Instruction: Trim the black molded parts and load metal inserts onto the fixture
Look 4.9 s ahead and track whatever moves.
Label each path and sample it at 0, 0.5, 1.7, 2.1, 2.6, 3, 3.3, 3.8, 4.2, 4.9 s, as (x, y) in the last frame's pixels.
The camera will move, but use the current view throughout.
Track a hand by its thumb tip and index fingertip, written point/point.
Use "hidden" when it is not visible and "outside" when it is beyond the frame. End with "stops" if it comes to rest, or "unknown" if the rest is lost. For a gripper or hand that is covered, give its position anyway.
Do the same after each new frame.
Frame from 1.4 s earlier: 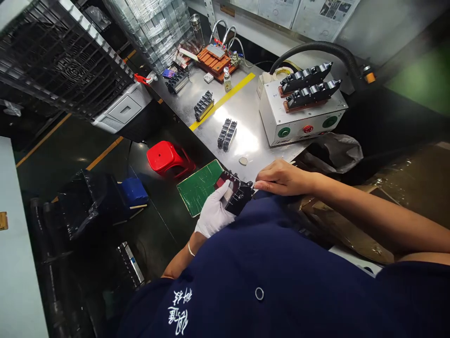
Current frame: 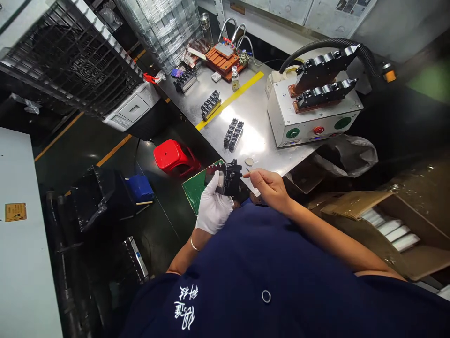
black molded plastic part: (224, 178) (222, 179) (220, 179) (217, 179) (210, 179) (203, 181) (203, 181) (211, 180) (211, 179) (233, 180)
slim trimming knife: (257, 180) (260, 180) (258, 179) (254, 177) (261, 187) (259, 189) (260, 184) (269, 185) (277, 189) (292, 181)
left hand: (218, 175)/(226, 165) (219, 176)/(225, 165) (218, 179)/(221, 165) (219, 182)/(219, 169) (222, 179)/(213, 165) (224, 183)/(211, 166) (226, 184)/(210, 167) (229, 179)/(230, 181) (233, 182)/(233, 183) (245, 183)/(245, 187)
right hand: (251, 173)/(245, 182) (249, 177)/(243, 181) (250, 174)/(241, 182) (250, 167)/(243, 175) (250, 182)/(256, 196) (245, 184)/(258, 201) (246, 179)/(251, 190) (251, 180)/(253, 189) (249, 184)/(260, 196) (260, 193)/(275, 197)

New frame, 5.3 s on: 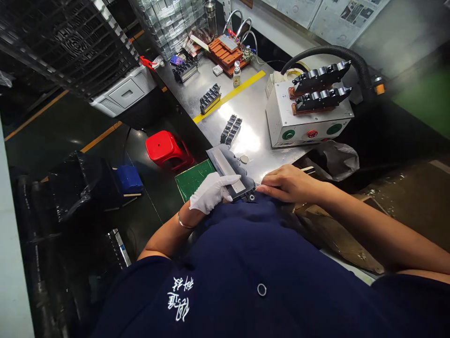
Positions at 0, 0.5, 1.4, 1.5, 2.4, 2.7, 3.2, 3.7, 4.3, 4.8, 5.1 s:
black molded plastic part: (231, 172) (231, 170) (238, 179) (242, 173) (239, 207) (236, 200) (235, 197) (231, 196) (233, 198) (235, 199) (236, 203)
slim trimming knife: (285, 178) (285, 167) (278, 183) (279, 179) (270, 184) (268, 188) (267, 183) (266, 184) (267, 187) (269, 187) (272, 191)
left hand: (243, 176)/(244, 182) (233, 167)/(237, 168) (235, 170)/(240, 172) (229, 167)/(232, 172) (246, 186)/(244, 191) (239, 177)/(239, 182) (239, 176)/(238, 180) (237, 175)/(235, 180) (238, 176)/(237, 182) (241, 176)/(239, 182) (244, 180)/(241, 188)
right hand: (258, 189)/(271, 197) (253, 190)/(265, 178) (253, 196)/(243, 179) (249, 187)/(245, 165) (247, 181)/(245, 183) (254, 177)/(261, 191) (252, 180)/(270, 192) (257, 181)/(272, 197) (256, 185)/(274, 199) (259, 186)/(273, 200) (258, 192)/(277, 205)

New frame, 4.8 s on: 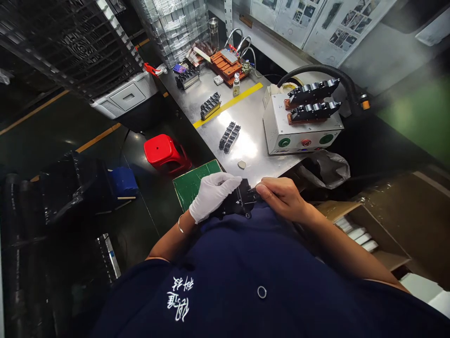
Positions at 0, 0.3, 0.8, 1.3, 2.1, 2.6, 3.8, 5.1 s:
slim trimming knife: (267, 189) (270, 193) (276, 196) (274, 192) (274, 189) (278, 186) (270, 197) (253, 185)
left hand: (242, 178)/(239, 185) (244, 182)/(240, 190) (245, 184)/(241, 191) (238, 173)/(235, 182) (237, 166)/(232, 181) (237, 165)/(232, 179) (233, 170)/(228, 183) unknown
right hand: (258, 188)/(271, 202) (257, 194)/(274, 207) (251, 215)/(272, 207) (250, 201)/(261, 196) (262, 188)/(263, 199) (256, 182)/(257, 189) (252, 194)/(267, 206) (237, 182)/(243, 185)

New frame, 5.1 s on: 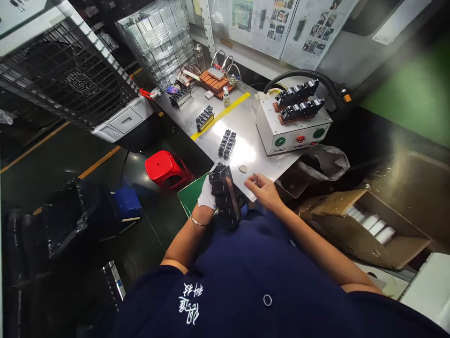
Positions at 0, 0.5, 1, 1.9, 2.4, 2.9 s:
black molded plastic part: hidden (248, 171) (217, 127) (206, 120) (206, 120) hidden
slim trimming knife: (258, 183) (266, 164) (261, 153) (260, 154) (262, 160) hidden
right hand: (243, 182)/(248, 186) (255, 161)/(257, 170) (253, 152)/(255, 157) (252, 152)/(254, 155) (255, 175)/(251, 169) (352, 244)/(347, 234)

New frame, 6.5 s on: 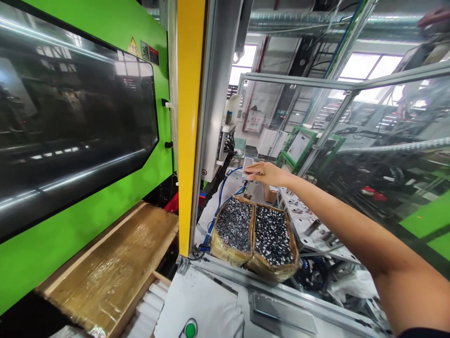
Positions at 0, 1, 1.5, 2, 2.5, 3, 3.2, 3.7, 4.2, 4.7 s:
handful of small metal inserts: hidden hidden (234, 225) (238, 221) (285, 292) (310, 308) (304, 301) (295, 290) (297, 289) (294, 281)
right hand: (247, 177)/(241, 174) (236, 203)/(232, 202) (240, 236)/(232, 229) (241, 226)/(236, 224) (291, 304)/(281, 299) (348, 226)/(336, 226) (339, 227)/(330, 227) (350, 222)/(334, 220) (350, 231)/(340, 231) (330, 200)/(328, 197)

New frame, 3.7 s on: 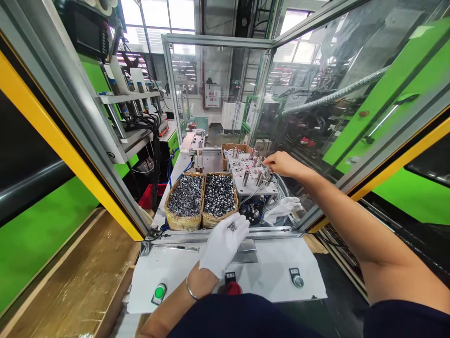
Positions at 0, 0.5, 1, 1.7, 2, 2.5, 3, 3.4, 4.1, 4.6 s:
handful of small metal inserts: (232, 227) (233, 226) (230, 222) (224, 214) (222, 213) (223, 213) (218, 209) hidden hidden hidden
left hand: (233, 219)/(237, 216) (234, 218)/(239, 215) (234, 219)/(239, 214) (217, 202)/(227, 203) (209, 201)/(224, 201) (210, 199)/(225, 196) (213, 198)/(220, 194) (194, 193)/(186, 180) (189, 204)/(181, 192) (193, 205)/(185, 193)
right hand: (270, 166)/(262, 168) (269, 172)/(265, 174) (259, 153)/(258, 151) (260, 164)/(250, 154) (246, 164)/(241, 161) (223, 209)/(227, 215) (223, 190)/(222, 195) (240, 148)/(240, 151) (250, 149)/(250, 149) (251, 149)/(251, 150)

